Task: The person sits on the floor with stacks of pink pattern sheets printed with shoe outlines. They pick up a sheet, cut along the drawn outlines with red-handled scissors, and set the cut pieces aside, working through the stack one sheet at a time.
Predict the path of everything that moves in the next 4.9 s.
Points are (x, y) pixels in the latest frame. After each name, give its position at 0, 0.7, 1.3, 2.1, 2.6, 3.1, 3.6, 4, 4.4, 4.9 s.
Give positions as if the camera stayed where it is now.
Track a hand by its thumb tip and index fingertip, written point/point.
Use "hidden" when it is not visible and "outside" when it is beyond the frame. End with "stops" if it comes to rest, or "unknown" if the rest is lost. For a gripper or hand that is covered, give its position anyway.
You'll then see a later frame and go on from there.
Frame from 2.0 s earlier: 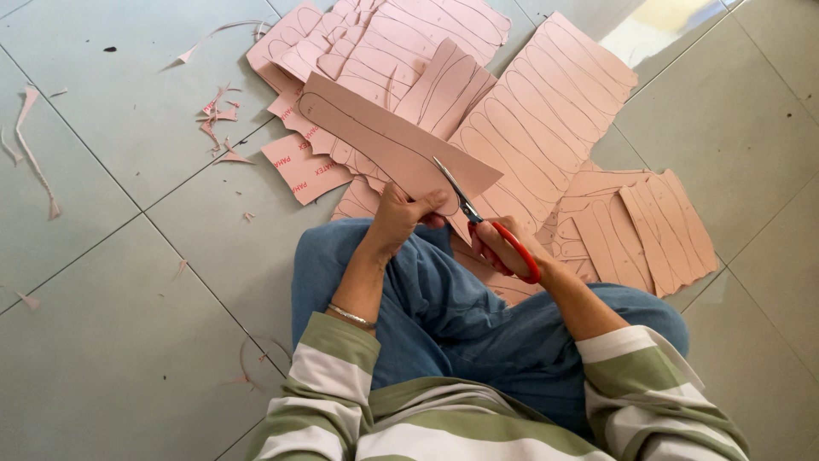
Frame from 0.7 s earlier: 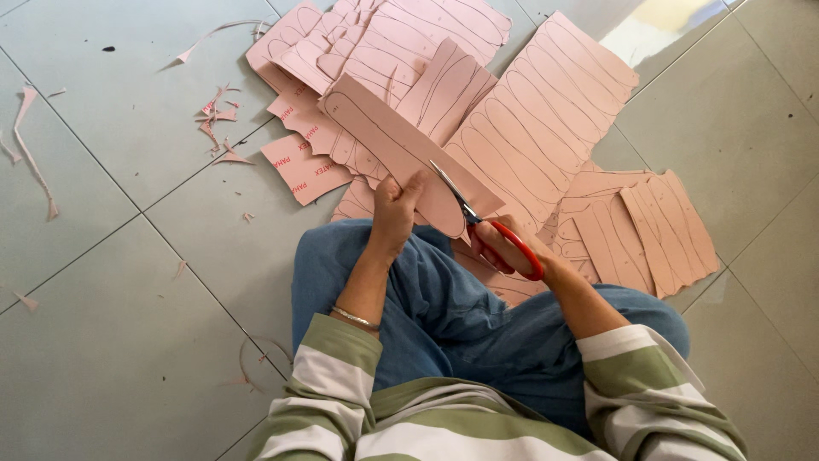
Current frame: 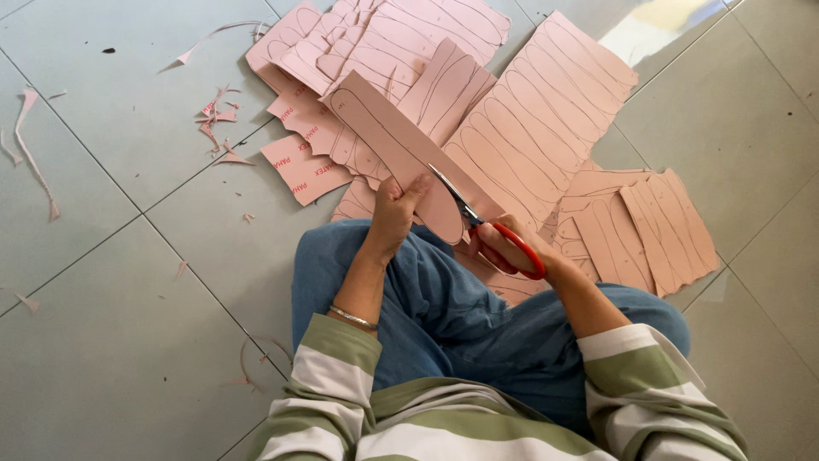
red-handled scissors: (486, 230) (485, 233) (503, 233) (492, 227) (488, 229) (488, 229) (488, 234) stops
pink insole pattern piece: (399, 156) (373, 153) (401, 164) (420, 172) (418, 173) (425, 177) (430, 186) (436, 191) stops
left hand: (425, 176)/(433, 185) (393, 160)/(398, 160) (414, 169)/(417, 183) (440, 182)/(447, 187) (439, 182)/(444, 189) (439, 181)/(439, 194) (429, 174)/(425, 200) (433, 177)/(428, 205) (435, 179)/(432, 205) (422, 172)/(424, 197)
right hand: (479, 222)/(481, 257) (483, 227)/(473, 251) (507, 227)/(493, 258) (492, 218)/(496, 250) (486, 222)/(496, 253) (485, 217)/(492, 252) (485, 224)/(493, 258) (485, 222)/(495, 255) stops

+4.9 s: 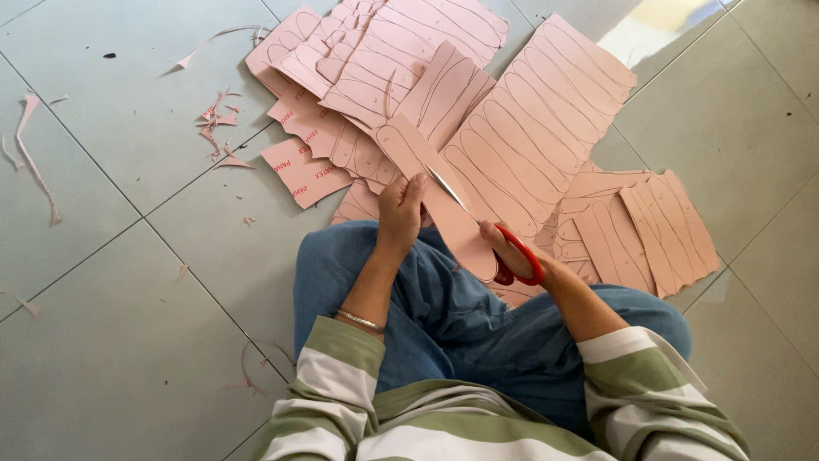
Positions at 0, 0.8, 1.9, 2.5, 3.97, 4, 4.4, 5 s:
pink insole pattern piece: (436, 201) (447, 212) (450, 222) (451, 229) (458, 240) stops
left hand: (423, 177)/(425, 201) (438, 184)/(440, 208) (437, 184)/(440, 208) (428, 176)/(434, 199) (442, 183)/(451, 200) (441, 183)/(451, 201) (450, 188)/(456, 206) (450, 188)/(457, 205)
right hand: (483, 220)/(488, 255) (479, 218)/(472, 251) (475, 224)/(473, 261) (471, 222)/(473, 258) (466, 223)/(464, 250) (465, 223)/(464, 250) (469, 221)/(460, 245) (473, 214)/(474, 246)

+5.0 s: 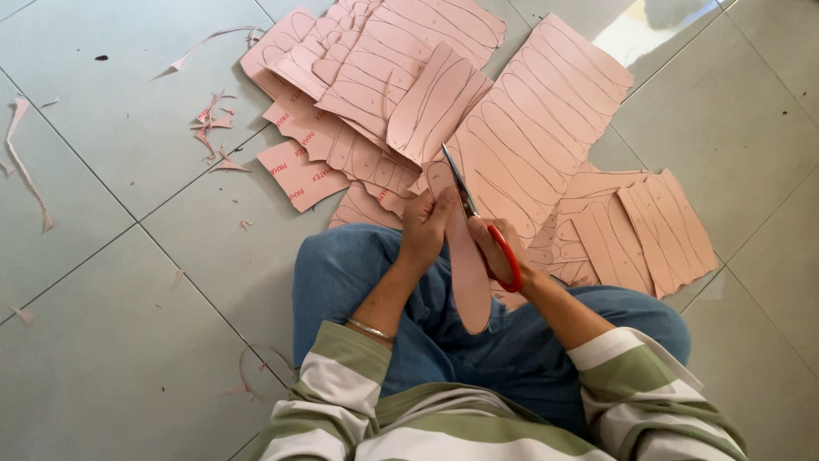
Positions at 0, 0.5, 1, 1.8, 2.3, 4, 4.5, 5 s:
red-handled scissors: (482, 229) (491, 219) (495, 212) (494, 213) (493, 215) hidden hidden (477, 168)
pink insole pattern piece: (461, 246) (442, 227) (443, 217) (450, 230) (456, 236) hidden hidden (410, 151)
left hand: (450, 190)/(456, 207) (446, 186)/(452, 185) (470, 185)/(468, 179) (475, 183)/(475, 187) (473, 186)/(475, 190) (355, 268)/(304, 189) unknown
right hand: (472, 216)/(473, 247) (478, 222)/(469, 223) (501, 219)/(466, 218) (506, 225)/(483, 235) (510, 220)/(479, 240) unknown

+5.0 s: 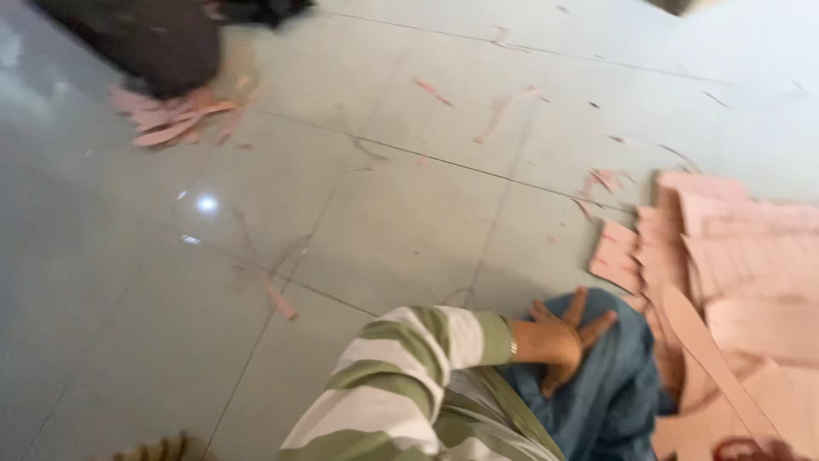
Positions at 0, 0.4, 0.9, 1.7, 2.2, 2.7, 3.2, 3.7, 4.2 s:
red-handled scissors: (768, 451) outside outside (696, 436) (690, 434) (691, 433) (700, 435) (707, 442) (711, 451)
pink insole pattern piece: (712, 361) (721, 361) (670, 346) (645, 317) (643, 320) (642, 328) (640, 322) (643, 317) (648, 311)
left hand: (543, 391)/(611, 336) (629, 455)/(657, 398) (727, 424)/(749, 427) (715, 368)/(725, 360) (713, 372)/(721, 364) (716, 377)/(726, 367) (713, 372)/(725, 365) (717, 373)/(728, 365) (717, 372)/(719, 371)
right hand: (777, 428)/(785, 439) outside (740, 436)/(727, 444) (708, 422)/(659, 414) (705, 423)/(656, 416) (717, 429)/(659, 419) (721, 431)/(665, 431) (724, 434)/(673, 440) (726, 438)/(682, 455)

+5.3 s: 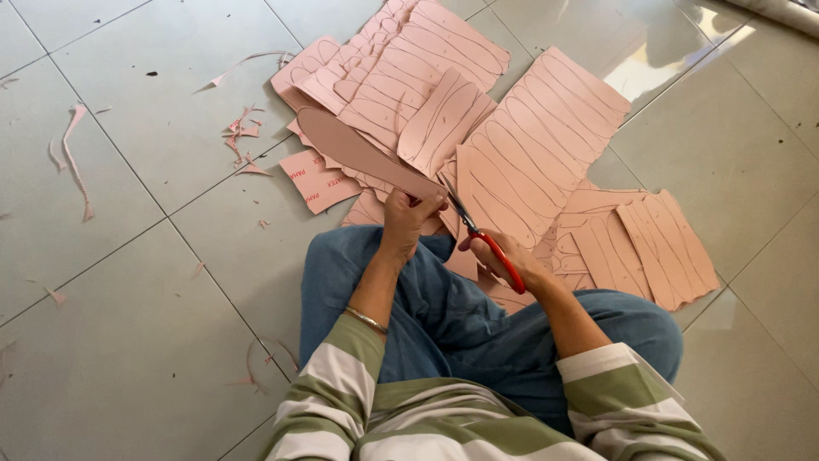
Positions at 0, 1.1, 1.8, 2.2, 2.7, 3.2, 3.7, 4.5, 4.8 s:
red-handled scissors: (481, 241) (477, 240) (482, 239) (483, 239) (484, 239) (485, 240) (482, 242) (508, 218) (597, 206)
pink insole pattern piece: (370, 156) (382, 152) (385, 150) (386, 149) (389, 151) (390, 152) (398, 154) (493, 194) (605, 161)
left hand: (440, 194)/(441, 190) (443, 195)/(437, 189) (443, 197)/(438, 190) (444, 197)/(437, 189) (442, 202)/(431, 190) (442, 203)/(426, 184) (447, 209)/(433, 190) (478, 251)/(477, 244) (472, 257)/(466, 249)
right hand: (472, 237)/(467, 252) (473, 238)/(463, 253) (476, 235)/(475, 261) (478, 237)/(479, 263) (476, 235)/(480, 264) (473, 234)/(482, 266) (473, 235)/(478, 265) (480, 230)/(485, 234) (567, 205)/(573, 193)

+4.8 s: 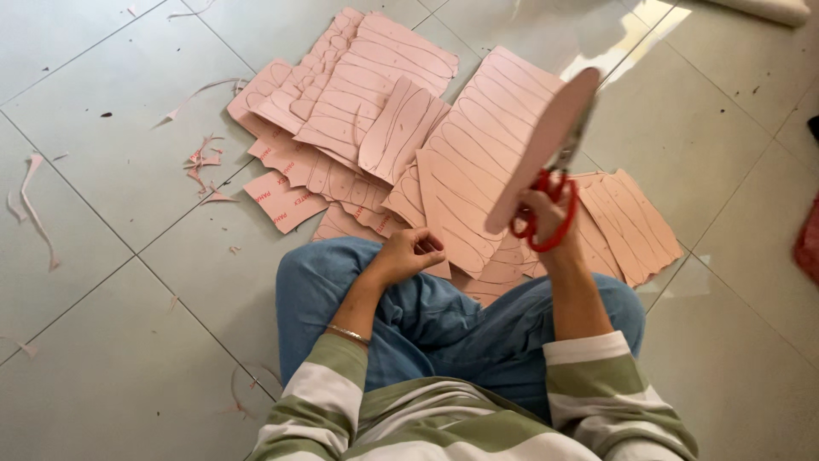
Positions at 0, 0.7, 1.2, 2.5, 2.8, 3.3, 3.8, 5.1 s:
red-handled scissors: (553, 192) (705, 401) (710, 195) (609, 196) stops
pink insole pattern piece: (544, 149) (669, 402) (717, 403) stops
left hand: (444, 256)/(438, 249) (436, 254)/(434, 246) (435, 251)/(433, 244) outside outside outside outside outside
right hand: (525, 194)/(529, 182) (687, 383)/(687, 401) (720, 165)/(713, 152) (614, 172)/(610, 170) (611, 176)/(607, 170) stops

